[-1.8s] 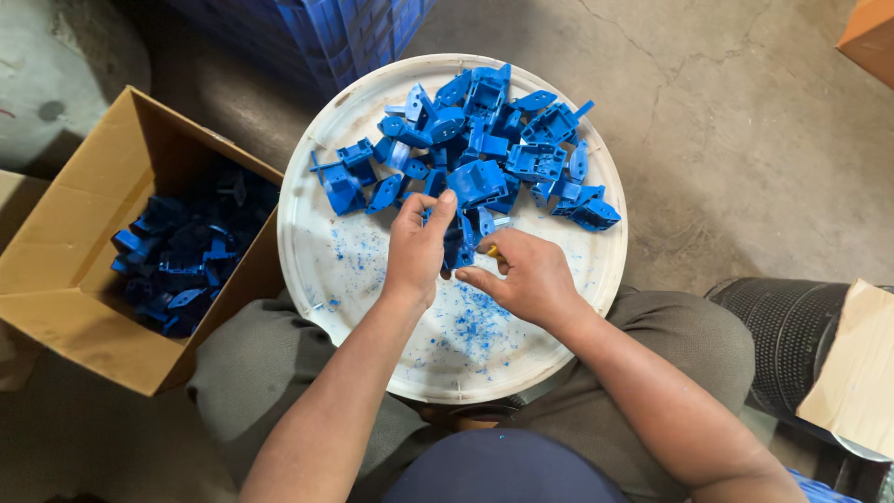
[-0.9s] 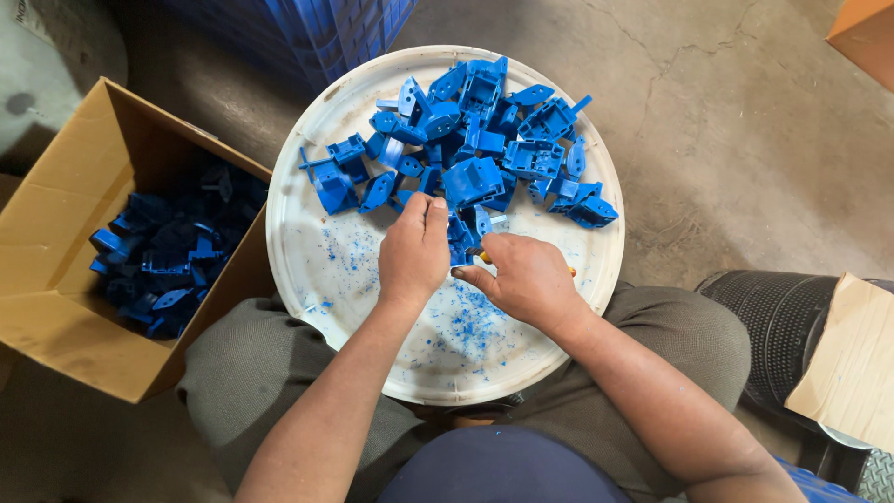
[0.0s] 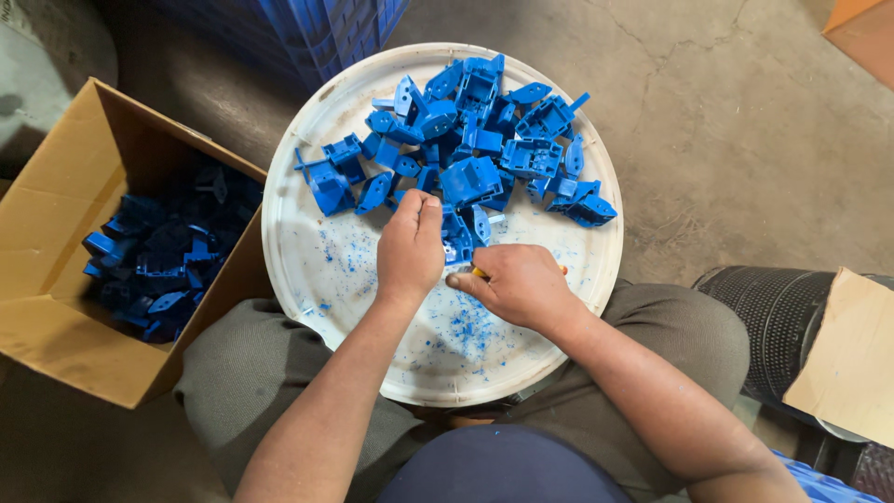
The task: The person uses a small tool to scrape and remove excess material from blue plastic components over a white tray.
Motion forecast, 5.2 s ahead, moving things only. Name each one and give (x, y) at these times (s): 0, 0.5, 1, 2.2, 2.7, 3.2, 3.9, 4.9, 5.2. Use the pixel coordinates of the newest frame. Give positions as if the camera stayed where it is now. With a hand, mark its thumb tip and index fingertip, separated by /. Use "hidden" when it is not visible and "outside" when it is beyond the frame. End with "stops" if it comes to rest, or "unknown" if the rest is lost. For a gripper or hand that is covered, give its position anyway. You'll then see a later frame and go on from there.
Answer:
blue plastic component: (453, 239) (458, 244) (447, 250) (484, 270) (496, 267) (511, 291) (521, 281) (432, 259) (435, 266)
yellow utility knife: (481, 271) (489, 258) (487, 255) (508, 263) (517, 258) (536, 283) (548, 275) (493, 337) (472, 295)
left hand: (432, 199)/(436, 210) (441, 210)/(444, 216) (439, 224)/(432, 225) (505, 290)/(483, 263) (503, 287)/(482, 262) (493, 293)/(472, 267) (462, 258)/(441, 231) (410, 236)/(414, 242) (427, 245)/(418, 249)
right hand: (450, 285)/(489, 282) (455, 284)/(486, 264) (470, 270)/(470, 266) (494, 273)/(492, 270) (509, 272)/(505, 267) (525, 291)/(524, 288) (536, 288)/(536, 287) (492, 335)/(469, 328) (480, 318)/(470, 298)

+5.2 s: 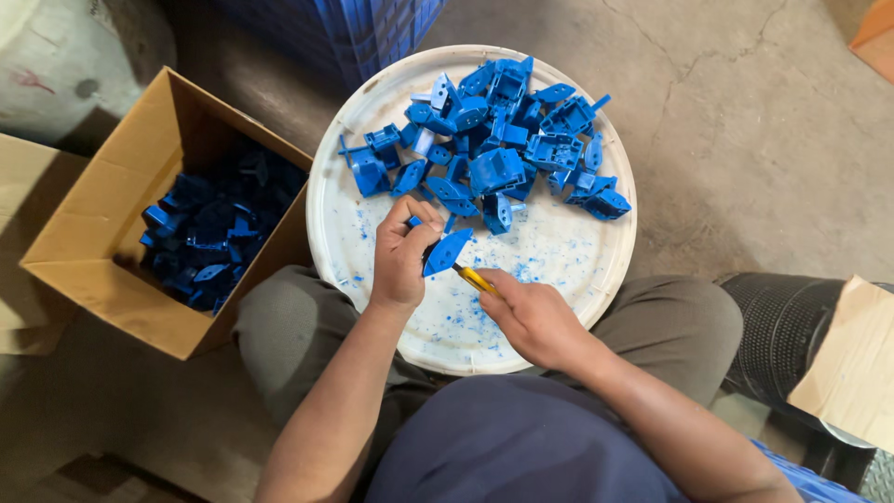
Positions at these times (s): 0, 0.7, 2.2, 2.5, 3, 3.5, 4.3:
yellow utility knife: (478, 281) (458, 292) (469, 280) (468, 283) (467, 295) (472, 285) (460, 275)
left hand: (435, 231)/(427, 234) (429, 229)/(426, 236) (429, 230)/(429, 237) (432, 233)/(430, 238) (420, 229)/(422, 233) (443, 235)/(445, 218) (414, 228)/(414, 234)
right hand: (485, 303)/(476, 283) (463, 309)/(462, 319) (477, 298)/(473, 268) (474, 305)/(470, 274) (476, 311)/(469, 282) (479, 306)/(469, 283) (469, 289)/(458, 266)

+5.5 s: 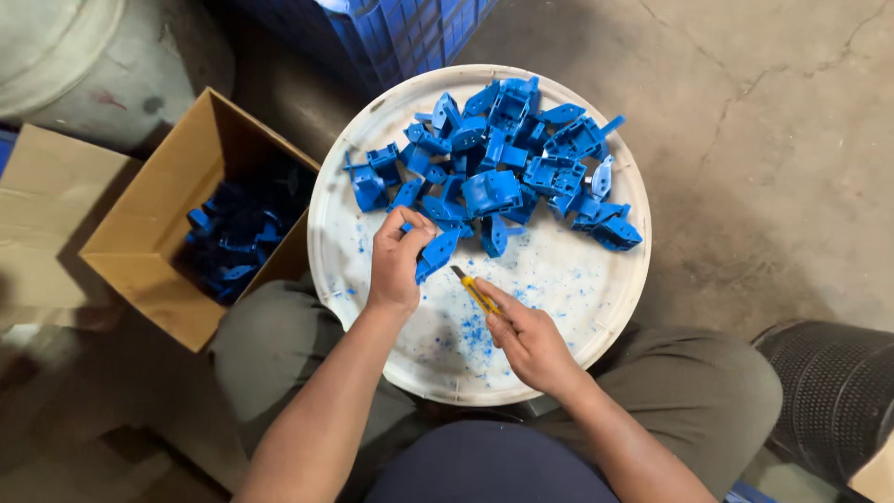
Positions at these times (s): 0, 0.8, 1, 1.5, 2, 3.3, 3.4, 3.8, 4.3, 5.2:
blue plastic component: (434, 253) (438, 262) (435, 259) (440, 262) (440, 264) (466, 262) (464, 263) (453, 282) (457, 291) (459, 288)
yellow utility knife: (479, 293) (460, 298) (480, 295) (460, 284) (460, 281) (482, 280) (491, 281) (485, 306) (478, 308) (477, 307)
left hand: (428, 236)/(424, 238) (432, 242)/(424, 248) (427, 242)/(419, 247) (430, 243)/(426, 249) (431, 245)/(426, 252) (484, 289)/(475, 244) (480, 294)/(473, 246) (471, 326)/(468, 268) (466, 330)/(476, 285) (476, 325)/(475, 283)
right hand: (490, 322)/(482, 283) (473, 322)/(460, 288) (478, 318)/(473, 282) (477, 319)/(464, 293) (475, 315)/(464, 291) (494, 306)/(482, 274) (498, 305)/(490, 270) (500, 323)/(491, 301) (489, 319)/(493, 305) (488, 321)/(493, 304)

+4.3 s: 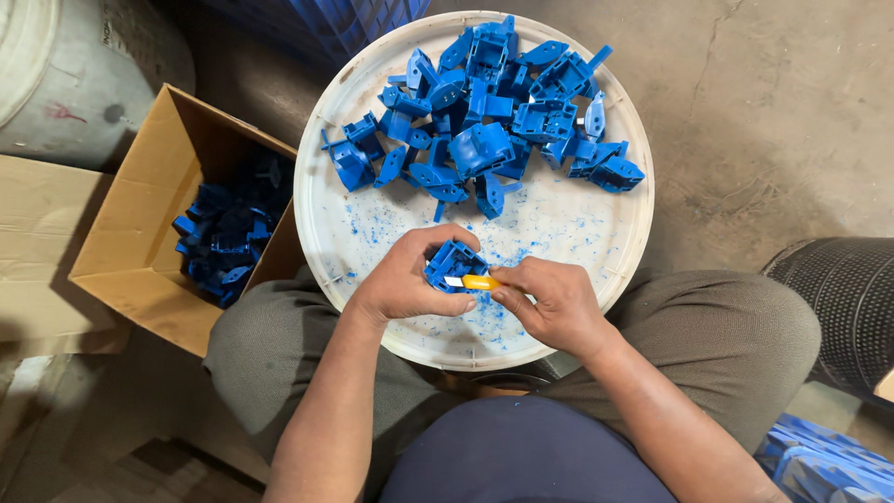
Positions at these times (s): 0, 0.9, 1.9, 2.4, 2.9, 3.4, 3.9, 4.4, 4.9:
yellow utility knife: (481, 282) (479, 282) (495, 269) (489, 269) (484, 267) (497, 257) (490, 262) stops
left hand: (469, 307)/(476, 258) (480, 301)/(475, 256) (481, 283)/(469, 237) (476, 286)/(470, 244) (482, 284)/(470, 242) (473, 267)/(462, 230) (473, 271)/(468, 238) stops
right hand: (493, 293)/(496, 278) (492, 295)/(495, 277) (502, 278)/(504, 263) (496, 281)/(501, 264) (492, 279)/(499, 262) (508, 264)/(505, 257) (499, 270)/(498, 263) stops

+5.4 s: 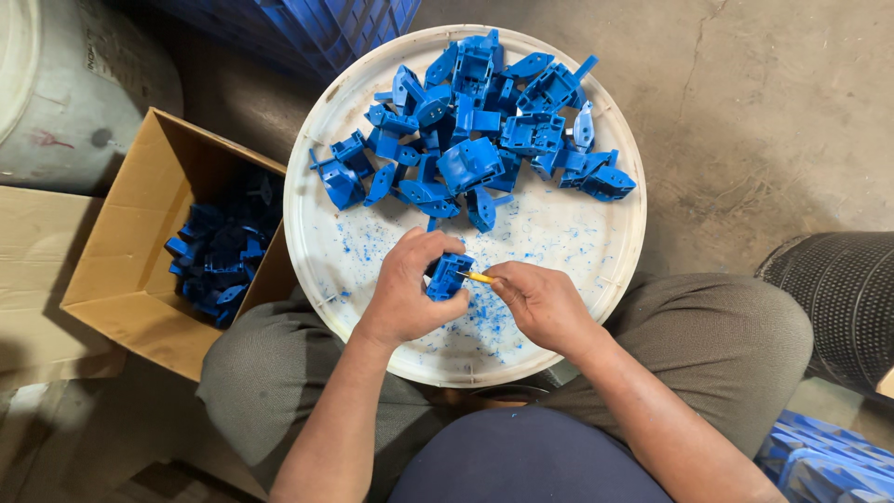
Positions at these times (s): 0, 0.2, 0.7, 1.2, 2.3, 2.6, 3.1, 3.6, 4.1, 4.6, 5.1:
left hand: (462, 292)/(459, 254) (464, 292)/(459, 255) (480, 280)/(457, 248) (489, 286)/(460, 249) (487, 279)/(458, 242) (484, 280)/(460, 245) (484, 282)/(460, 244) (482, 282)/(461, 247) (482, 282)/(459, 248) (474, 299)/(464, 264) (472, 299)/(463, 257)
right hand: (489, 284)/(488, 275) (488, 284)/(487, 270) (495, 271)/(491, 268) (491, 276)/(492, 281) (490, 279)/(487, 267) (489, 284)/(482, 261) (488, 283)/(481, 258) (487, 283)/(480, 259) (489, 285)/(480, 264) (483, 296)/(483, 304) (486, 297)/(484, 277)

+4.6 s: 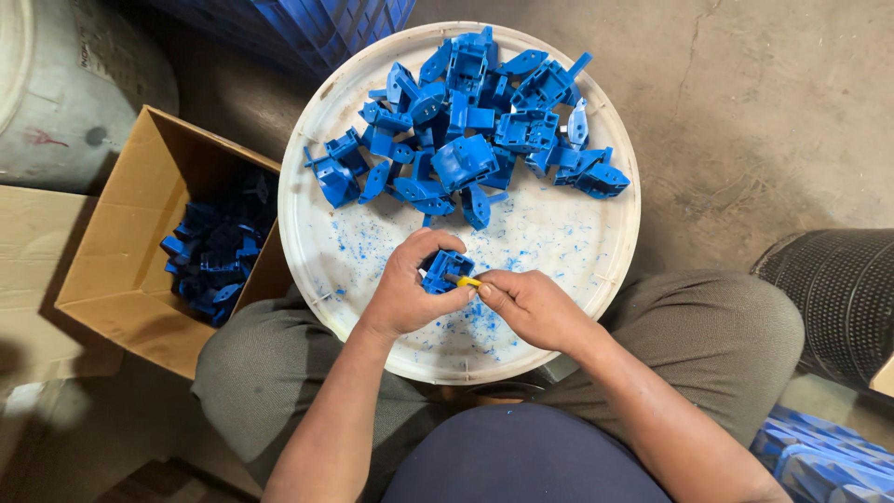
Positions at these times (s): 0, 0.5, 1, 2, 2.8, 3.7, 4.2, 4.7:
yellow utility knife: (471, 282) (475, 280) (471, 282) (464, 284) (480, 265) (476, 278) (472, 290) (530, 253)
left hand: (470, 294)/(460, 258) (468, 293)/(459, 251) (468, 301)/(465, 258) (472, 291)/(453, 249) (473, 286)/(464, 243) (470, 295)/(464, 253) (471, 295)/(461, 249) (469, 260)/(462, 221)
right hand: (478, 290)/(479, 299) (482, 292)/(480, 271) (477, 295)/(481, 273) (480, 294)/(475, 280) (484, 273)/(482, 259) (480, 285)/(479, 277) (483, 298)/(490, 299) (522, 268)/(511, 265)

